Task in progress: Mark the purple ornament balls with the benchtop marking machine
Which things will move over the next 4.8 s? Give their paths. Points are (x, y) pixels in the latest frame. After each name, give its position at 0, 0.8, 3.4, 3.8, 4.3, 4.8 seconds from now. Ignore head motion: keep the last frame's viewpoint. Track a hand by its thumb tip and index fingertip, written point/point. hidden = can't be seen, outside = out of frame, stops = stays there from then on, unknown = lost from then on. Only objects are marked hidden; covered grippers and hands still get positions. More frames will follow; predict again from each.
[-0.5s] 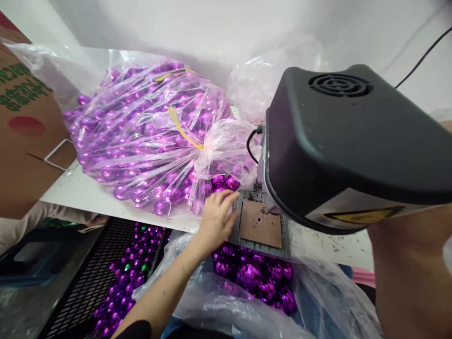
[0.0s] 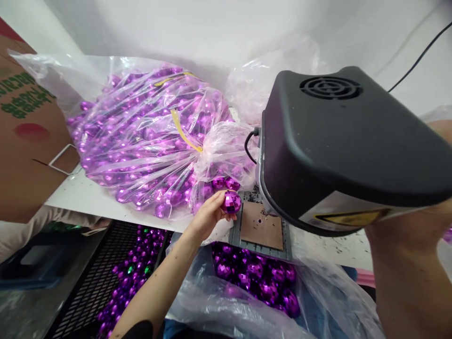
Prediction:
shiny purple ornament ball: (232, 202) (236, 216) (263, 221) (263, 221) (260, 226) hidden
red machine lever handle: hidden (444, 155) (358, 268) (322, 249) (363, 215) (441, 151)
left hand: (226, 193)/(233, 195) (229, 208)/(240, 204) (271, 231)/(269, 212) (273, 230)/(269, 212) (264, 238)/(264, 215) (235, 188)/(242, 182)
right hand: (414, 133)/(377, 154) (422, 126)/(376, 154) (332, 258)/(327, 251) (313, 236)/(308, 236) unknown

